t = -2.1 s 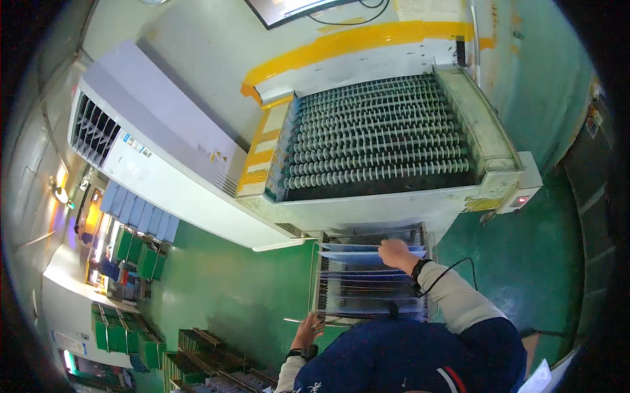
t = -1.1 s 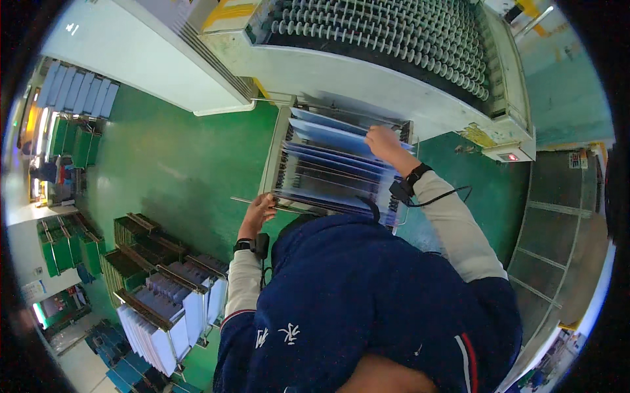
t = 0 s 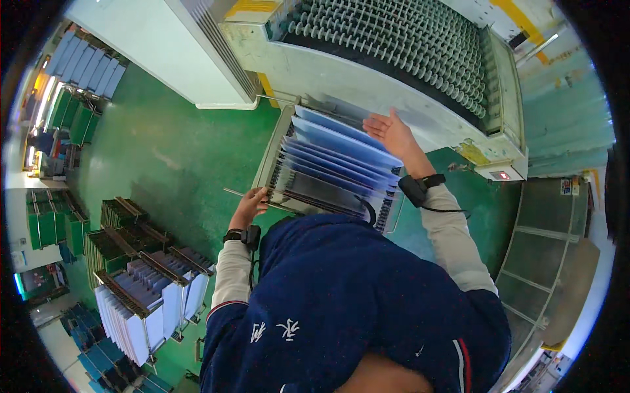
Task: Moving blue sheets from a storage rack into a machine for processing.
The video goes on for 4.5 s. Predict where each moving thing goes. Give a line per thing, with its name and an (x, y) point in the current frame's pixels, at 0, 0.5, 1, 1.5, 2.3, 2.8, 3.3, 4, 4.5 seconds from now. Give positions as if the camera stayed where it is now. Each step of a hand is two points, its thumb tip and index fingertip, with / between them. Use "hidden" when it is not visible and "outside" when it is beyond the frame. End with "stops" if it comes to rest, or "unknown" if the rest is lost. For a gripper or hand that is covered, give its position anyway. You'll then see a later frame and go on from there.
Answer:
left hand: (264, 188)/(265, 191) (264, 189)/(264, 190) (266, 190)/(268, 192) (266, 187)/(270, 191) (270, 182)/(273, 193) stops
right hand: (393, 108)/(370, 116) (367, 125)/(364, 122) (354, 147)/(354, 135) (353, 121)/(352, 117) (374, 80)/(388, 81) (374, 78)/(385, 66) (373, 73)/(386, 69) stops

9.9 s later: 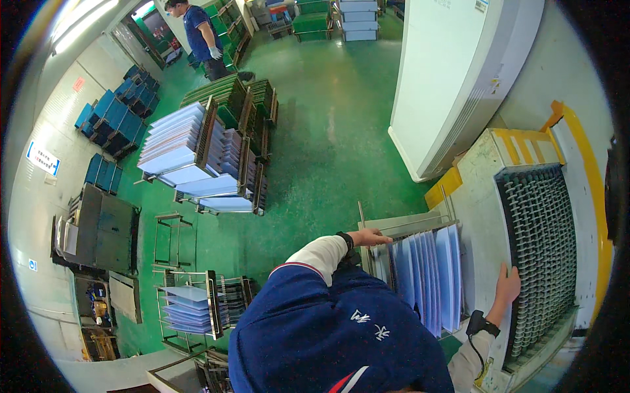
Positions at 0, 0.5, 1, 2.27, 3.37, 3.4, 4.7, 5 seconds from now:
left hand: (390, 241)/(381, 242) (390, 241)/(380, 241) (391, 240)/(381, 242) (393, 240)/(386, 244) (386, 238)/(381, 242) (387, 238)/(382, 242) (380, 233)/(377, 236) (379, 233)/(377, 236)
right hand: (505, 264)/(513, 269) (503, 267)/(513, 269) (504, 267)/(514, 268) (503, 268)/(513, 268) (498, 270)/(504, 277) (499, 271)/(504, 278) (496, 266)/(502, 272) (497, 266)/(502, 272)

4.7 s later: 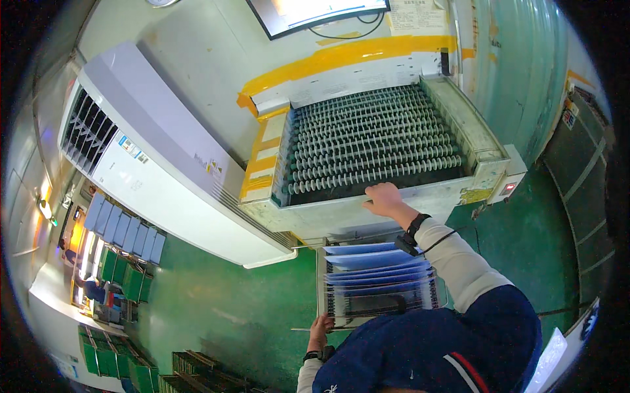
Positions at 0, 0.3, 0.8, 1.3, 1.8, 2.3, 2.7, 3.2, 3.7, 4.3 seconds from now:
left hand: (324, 315)/(328, 316) (325, 315)/(329, 316) (321, 315)/(327, 316) (324, 315)/(328, 316) (325, 317)/(328, 319) (334, 377)/(335, 370) (340, 377)/(342, 366) (344, 367)/(347, 358) (352, 354)/(356, 342) (364, 340)/(369, 328)
right hand: (366, 206)/(374, 198) (366, 205)/(374, 198) (366, 206)/(367, 194) (400, 246)/(401, 239) (393, 276)/(395, 271) (404, 297)/(404, 295) (405, 308)/(398, 307) (417, 323)/(421, 323) (443, 329)/(447, 328) (456, 332)/(458, 332)

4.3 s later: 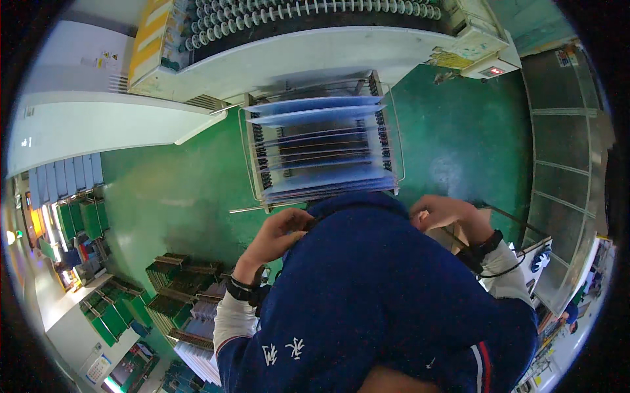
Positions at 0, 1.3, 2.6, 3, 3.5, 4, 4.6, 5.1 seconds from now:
light blue copper-edged sheet: (317, 115) (304, 119) (280, 19) (274, 50) (336, 25) (384, 6) outside outside
light blue copper-edged sheet: (315, 103) (301, 103) hidden (274, 53) (263, 47) (268, 26) (259, 18) (255, 4)
left hand: (306, 235)/(311, 217) (272, 194)/(271, 195) (255, 129)/(256, 124) (239, 128)/(248, 118) (223, 122)/(228, 114) (213, 98)/(219, 91) (295, 80)/(278, 41) (288, 56)/(269, 23)
right hand: (417, 227)/(418, 226) (332, 115)/(328, 104) (380, 20)/(379, 26) (341, 45)/(336, 49) (400, 28)/(395, 31) (387, 40)/(397, 23) (374, 36)/(386, 16) (368, 26)/(380, 6)

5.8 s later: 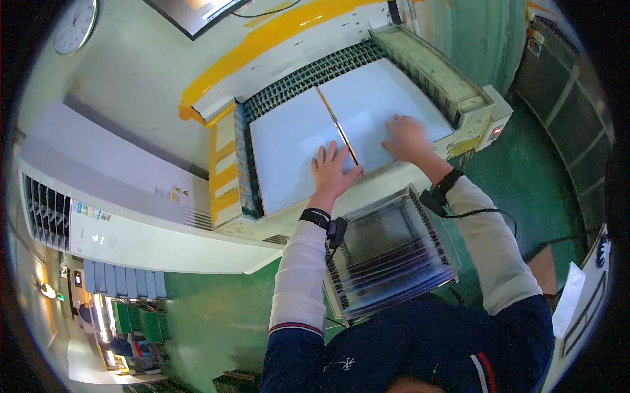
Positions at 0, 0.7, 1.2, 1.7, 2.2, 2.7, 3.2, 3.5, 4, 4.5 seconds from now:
left hand: (362, 170)/(347, 147) (360, 157)/(348, 140) stops
right hand: (387, 144)/(390, 124) (396, 135)/(401, 117) (401, 129)/(405, 112) stops

